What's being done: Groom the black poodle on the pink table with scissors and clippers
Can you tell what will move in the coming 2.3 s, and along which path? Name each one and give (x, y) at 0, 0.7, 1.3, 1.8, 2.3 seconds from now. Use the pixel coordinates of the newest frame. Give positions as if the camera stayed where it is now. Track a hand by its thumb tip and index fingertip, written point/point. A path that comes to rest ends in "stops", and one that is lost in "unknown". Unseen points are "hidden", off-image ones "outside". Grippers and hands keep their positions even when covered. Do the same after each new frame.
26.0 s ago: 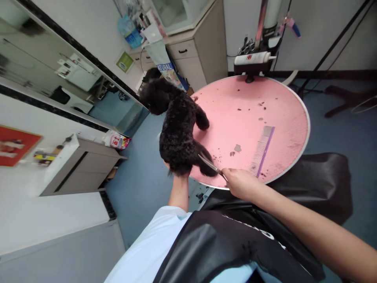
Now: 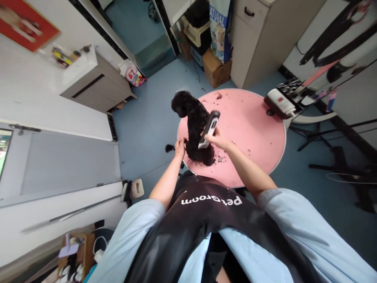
white and black electric clippers: (209, 129) (209, 99) (177, 107) (177, 123) (171, 119)
right hand: (204, 137)/(204, 132) (204, 100)/(208, 103) (173, 108)/(178, 104) (176, 127)/(179, 119) (173, 131)/(177, 124)

